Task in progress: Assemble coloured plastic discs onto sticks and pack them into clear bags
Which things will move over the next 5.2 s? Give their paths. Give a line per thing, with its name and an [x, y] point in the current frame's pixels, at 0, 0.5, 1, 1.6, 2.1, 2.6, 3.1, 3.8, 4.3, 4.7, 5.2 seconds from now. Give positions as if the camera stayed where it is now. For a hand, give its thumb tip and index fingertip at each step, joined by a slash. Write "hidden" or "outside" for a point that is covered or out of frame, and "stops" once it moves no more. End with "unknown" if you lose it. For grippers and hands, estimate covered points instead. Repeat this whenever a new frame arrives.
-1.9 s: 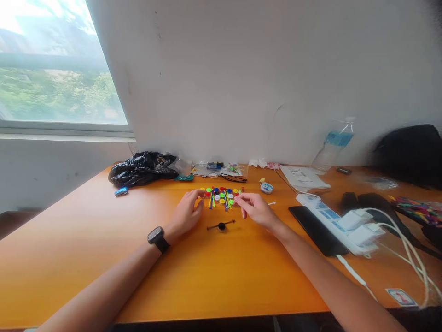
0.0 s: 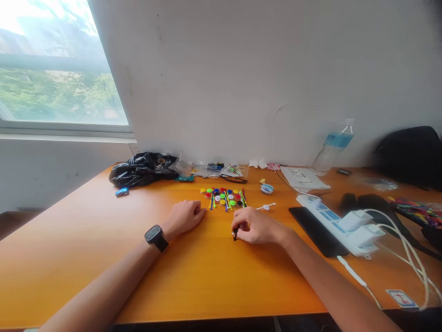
black disc with black stick: [235, 231] [263, 226] [264, 227] [264, 227] [271, 229] [277, 226] stops
white disc with white stick: [267, 207] [264, 209] [262, 209] [263, 216] [264, 218] [264, 218] [271, 221] stops
blue plastic stick: [211, 200] [211, 200] [211, 200] [211, 201] [208, 202] [207, 206] [213, 208] [217, 213] [219, 218] [216, 223] [219, 225]
left hand: [203, 210]/[195, 217] [208, 212]/[200, 218] [209, 207]/[211, 204] [210, 212]/[209, 214] [208, 208]/[207, 210] [207, 209]/[206, 214] [214, 209]/[216, 209] [219, 215]/[221, 213] [217, 228]/[226, 210] [222, 230]/[223, 223] [222, 228]/[220, 228]
right hand: [241, 233]/[235, 238] [260, 212]/[265, 214] [262, 213]/[262, 212] [253, 223]/[260, 214] [265, 230]/[264, 219] [266, 224]/[266, 219] [251, 198]/[254, 198] [223, 213]/[224, 220] [226, 210]/[227, 216] [224, 219]/[224, 223] [225, 225]/[224, 223]

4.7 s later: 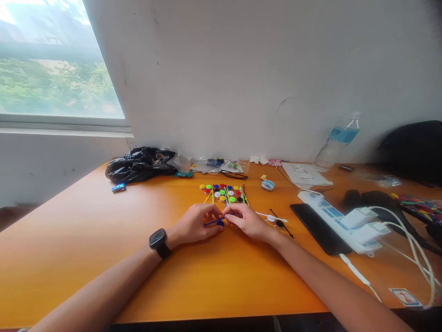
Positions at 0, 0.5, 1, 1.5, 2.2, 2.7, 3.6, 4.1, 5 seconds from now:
left hand: [222, 227]/[223, 220] [222, 225]/[220, 225] [221, 222]/[215, 228] [221, 224]/[216, 228] [203, 199]/[205, 196] [209, 201]/[211, 192] [207, 195]/[209, 192] [204, 194]/[206, 189] [202, 197]/[207, 191]
right hand: [224, 216]/[224, 220] [226, 222]/[224, 220] [222, 221]/[226, 224] [222, 222]/[226, 224] [230, 199]/[234, 212] [230, 197]/[233, 211] [232, 197]/[234, 211] [224, 221]/[217, 211] [220, 245]/[215, 208]

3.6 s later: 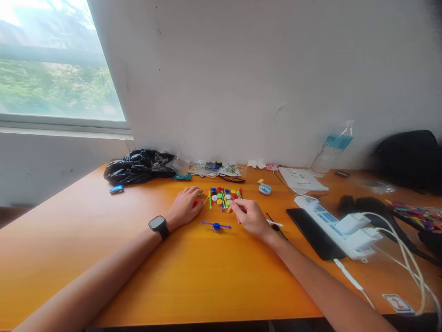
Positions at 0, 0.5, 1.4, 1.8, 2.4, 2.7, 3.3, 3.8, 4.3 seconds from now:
blue plastic disc: [217, 226] [217, 226] [217, 226] [218, 224] [233, 225] [240, 225] [258, 226] stops
blue plastic stick: [217, 225] [217, 225] [217, 225] [219, 226] [224, 224] [242, 225] [260, 225] stops
yellow plastic stick: [206, 199] [206, 199] [206, 199] [206, 199] [206, 199] [206, 199] [206, 199] [204, 209] [204, 227]
left hand: [205, 198]/[206, 195] [202, 197]/[204, 192] [199, 200]/[205, 195] [193, 194]/[200, 193] [201, 199]/[203, 200] [200, 198]/[204, 200] [202, 195]/[202, 193] [197, 196]/[198, 195] [196, 195]/[197, 192]
right hand: [229, 201]/[231, 215] [221, 224]/[214, 215] [217, 248]/[212, 212] [219, 238]/[214, 231] [236, 231]/[234, 236] [258, 233]/[250, 236] [201, 241]/[194, 220] [206, 236]/[202, 227] [208, 231]/[202, 227]

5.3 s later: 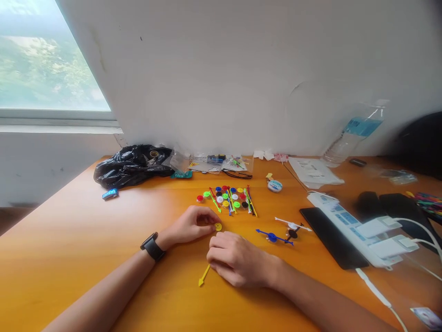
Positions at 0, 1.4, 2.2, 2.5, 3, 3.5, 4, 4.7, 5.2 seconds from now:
yellow plastic stick: [206, 272] [223, 221] [220, 224] [220, 224] [217, 226] stops
left hand: [218, 229]/[221, 225] [219, 223]/[214, 225] [220, 226]/[215, 232] [219, 227]/[216, 232] [202, 195]/[204, 204] [202, 205]/[207, 199] [193, 190]/[197, 190] [193, 190]/[192, 187] [193, 188]/[192, 186]
right hand: [214, 266]/[216, 268] [223, 218]/[220, 215] [221, 222]/[222, 223] [221, 222]/[222, 226] [232, 206]/[233, 221] [233, 209]/[235, 223] [234, 211]/[236, 224] [232, 215]/[236, 230] [230, 217]/[234, 231]

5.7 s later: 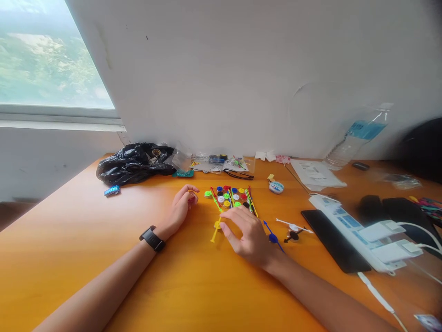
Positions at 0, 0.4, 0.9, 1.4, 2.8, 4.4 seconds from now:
yellow plastic disc: [218, 225] [218, 225] [218, 225] [218, 225] [241, 205] [159, 216]
yellow plastic stick: [216, 229] [211, 221] [231, 237] [250, 252] [240, 205] [160, 215]
left hand: [194, 195]/[197, 194] [198, 199]/[203, 197] [202, 200]/[206, 200] [202, 200]/[208, 201] [223, 232]/[217, 239] [212, 211]/[206, 215]
right hand: [225, 225]/[221, 222] [219, 241]/[211, 237] [232, 247]/[210, 235] [280, 265]/[279, 216] [249, 207]/[251, 218] unknown

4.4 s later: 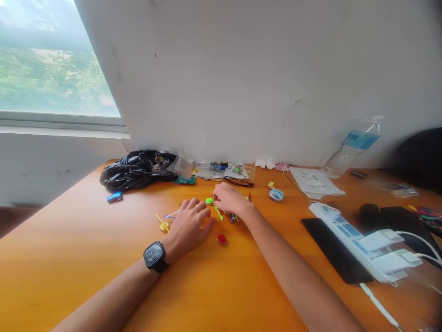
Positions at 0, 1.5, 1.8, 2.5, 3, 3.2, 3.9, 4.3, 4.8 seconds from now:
red plastic stick: hidden [216, 177] [232, 214] [236, 258] [238, 234] [233, 235] [226, 237] stops
left hand: [213, 218]/[207, 222] [229, 260]/[225, 240] [228, 261]/[224, 242] [227, 245]/[223, 241] [217, 245]/[231, 223] [219, 247]/[233, 217] [224, 244]/[227, 241] [227, 241]/[224, 243] [228, 243]/[221, 248]

